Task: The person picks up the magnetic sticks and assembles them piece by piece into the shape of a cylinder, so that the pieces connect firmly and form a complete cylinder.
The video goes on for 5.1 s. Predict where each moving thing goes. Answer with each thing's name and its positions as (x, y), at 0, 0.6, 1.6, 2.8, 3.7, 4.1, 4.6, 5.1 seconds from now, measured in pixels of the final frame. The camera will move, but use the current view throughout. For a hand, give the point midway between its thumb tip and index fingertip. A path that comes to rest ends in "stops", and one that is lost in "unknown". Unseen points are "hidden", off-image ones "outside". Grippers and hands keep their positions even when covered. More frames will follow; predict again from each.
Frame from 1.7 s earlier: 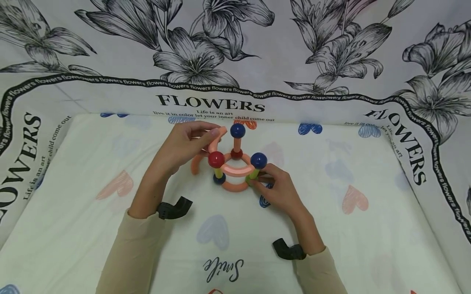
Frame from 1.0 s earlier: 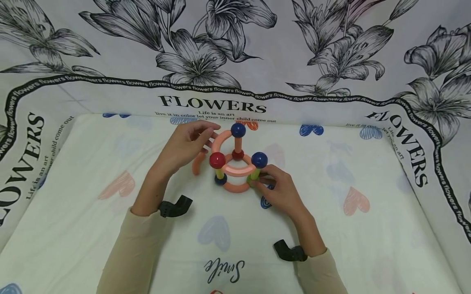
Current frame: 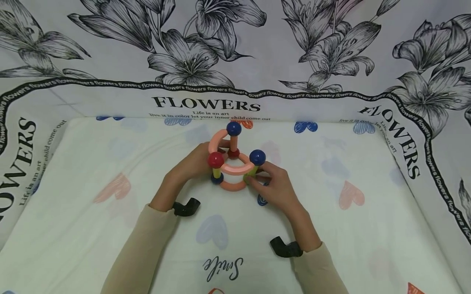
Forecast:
magnetic stick and ball structure: (235, 159) (234, 162) (235, 164) (235, 170) (235, 170) (235, 169) (239, 164) (242, 155)
curved orange magnetic stick: (216, 138) (212, 146) (214, 152) (216, 168) (216, 169) (217, 168) (227, 170) (242, 164)
left hand: (226, 149) (224, 156) (223, 160) (214, 166) (212, 165) (212, 166) (214, 169) (217, 172)
right hand: (242, 173) (242, 174) (247, 173) (251, 168) (238, 190) (222, 192) (235, 187) (246, 171)

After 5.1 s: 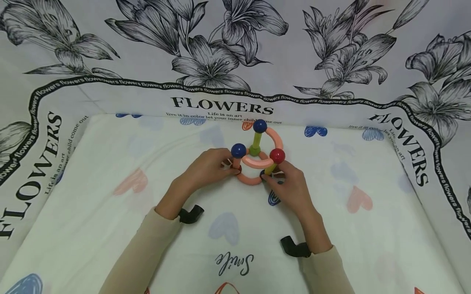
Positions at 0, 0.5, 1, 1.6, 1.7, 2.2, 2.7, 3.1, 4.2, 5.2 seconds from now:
curved orange magnetic stick: (256, 164) (261, 162) (265, 163) stops
curved orange magnetic stick: hidden hidden (210, 157) (210, 157) (210, 157) (210, 157) (211, 160) (211, 160) (215, 157) (222, 135)
left hand: (231, 171) (236, 173) (237, 176) (227, 163) (223, 159) (208, 150) (203, 156) (204, 162) (208, 157) (215, 135)

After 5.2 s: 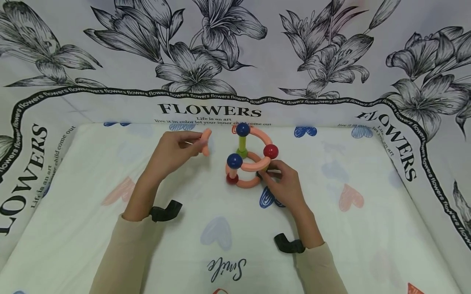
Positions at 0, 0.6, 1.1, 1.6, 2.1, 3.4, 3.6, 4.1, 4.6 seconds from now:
curved orange magnetic stick: (205, 140) (220, 141) (225, 142) (227, 140) (230, 141) (232, 139) stops
left hand: (202, 140) (216, 137) (221, 138) (221, 136) (226, 139) (215, 152) (221, 172) (229, 181) (225, 177)

